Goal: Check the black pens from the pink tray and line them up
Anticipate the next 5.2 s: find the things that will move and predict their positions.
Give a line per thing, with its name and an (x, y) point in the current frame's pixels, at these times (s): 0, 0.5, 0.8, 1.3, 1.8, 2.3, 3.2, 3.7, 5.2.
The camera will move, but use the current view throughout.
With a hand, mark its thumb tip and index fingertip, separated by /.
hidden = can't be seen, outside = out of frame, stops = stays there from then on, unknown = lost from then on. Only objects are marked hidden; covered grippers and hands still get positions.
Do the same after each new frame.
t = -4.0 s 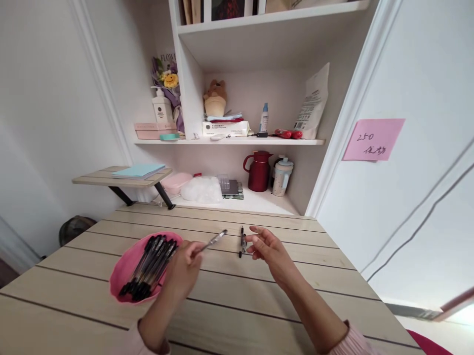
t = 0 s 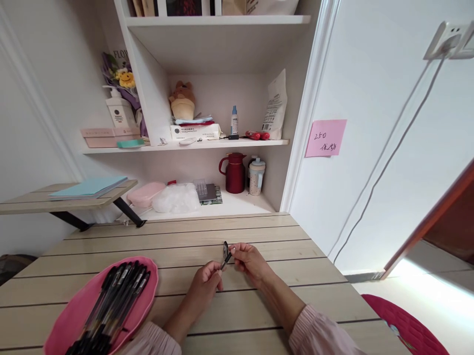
black gel pen: (224, 262) (225, 262) (225, 263) (225, 264) (226, 263) (223, 263) (210, 264) (219, 262) (166, 265)
clear and black pen cap: (225, 248) (225, 248) (225, 248) (225, 248) (225, 248) (225, 248) (227, 243) (233, 236) hidden
left hand: (223, 271)/(226, 272) (223, 272)/(227, 272) (223, 272)/(227, 270) (225, 272)/(227, 270) (225, 272)/(227, 270) (224, 272)/(226, 271) (213, 269)/(216, 267) (217, 273)/(221, 269) (164, 276)/(171, 272)
right hand: (230, 249)/(231, 251) (231, 250)/(236, 255) (230, 251)/(236, 256) (230, 252)/(235, 256) (232, 251)/(236, 256) (235, 249)/(235, 252) (227, 247)/(229, 247) (230, 240)/(233, 235) (222, 273)/(223, 276)

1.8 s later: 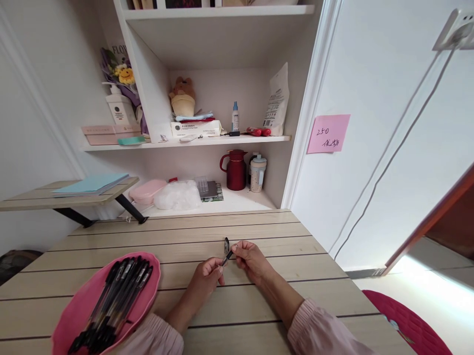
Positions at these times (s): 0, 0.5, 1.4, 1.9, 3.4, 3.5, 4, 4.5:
black gel pen: (226, 258) (224, 259) (212, 259) (219, 258) (170, 259) (152, 266) hidden hidden
clear and black pen cap: (227, 245) (227, 245) (227, 239) (233, 233) hidden hidden hidden hidden
left hand: (225, 268)/(227, 266) (224, 268)/(227, 267) (213, 265)/(217, 263) (218, 269)/(222, 265) (166, 271)/(172, 268) (148, 280)/(152, 280) (135, 296)/(138, 295) (118, 310)/(94, 292)
right hand: (232, 247)/(237, 252) (235, 245)/(235, 248) (227, 243)/(229, 243) (230, 236)/(233, 231) (222, 269)/(223, 271) (223, 285)/(226, 291) (226, 297)/(227, 300) (227, 299)/(226, 301)

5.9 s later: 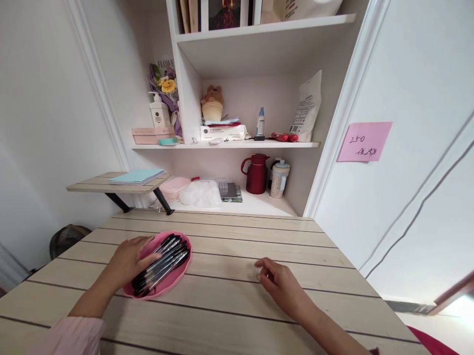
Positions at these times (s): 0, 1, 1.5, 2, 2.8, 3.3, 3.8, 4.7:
pink oval tray: (157, 265) (155, 263) (155, 263) (155, 263) (157, 267) (164, 267) (172, 259) (170, 259)
bunch of black pens: (161, 263) (158, 261) (158, 261) (158, 261) (163, 259) (171, 261) (179, 255) (173, 254)
left hand: (159, 255)/(159, 238) (203, 228)/(199, 203) (213, 228)/(208, 207) (184, 264)/(183, 275) (161, 274)/(155, 248) (159, 284)/(172, 246) (163, 273)/(182, 238) (177, 288)/(174, 294)
right hand: (261, 276)/(254, 270) (292, 228)/(303, 207) (285, 230)/(293, 210) (264, 306)/(258, 313) (260, 313)/(259, 325) stops

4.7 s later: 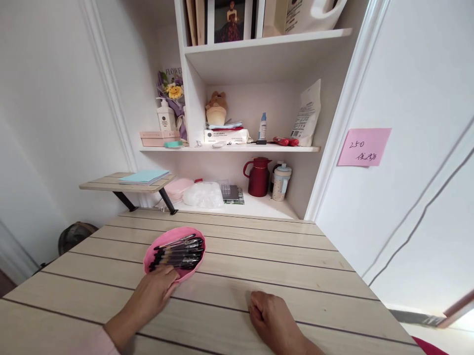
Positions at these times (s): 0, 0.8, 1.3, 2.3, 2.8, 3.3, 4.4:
black gel pen: hidden hidden hidden hidden hidden (203, 231) (250, 282)
left hand: (180, 283)/(176, 288) (224, 310)/(220, 324) (218, 233)/(222, 249) (205, 232)/(201, 251) unknown
right hand: (260, 312)/(259, 321) (258, 322)/(253, 318) (270, 234)/(268, 257) (288, 232)/(288, 253) (255, 270)/(253, 277) (251, 258)/(251, 267) (252, 249)/(260, 260)

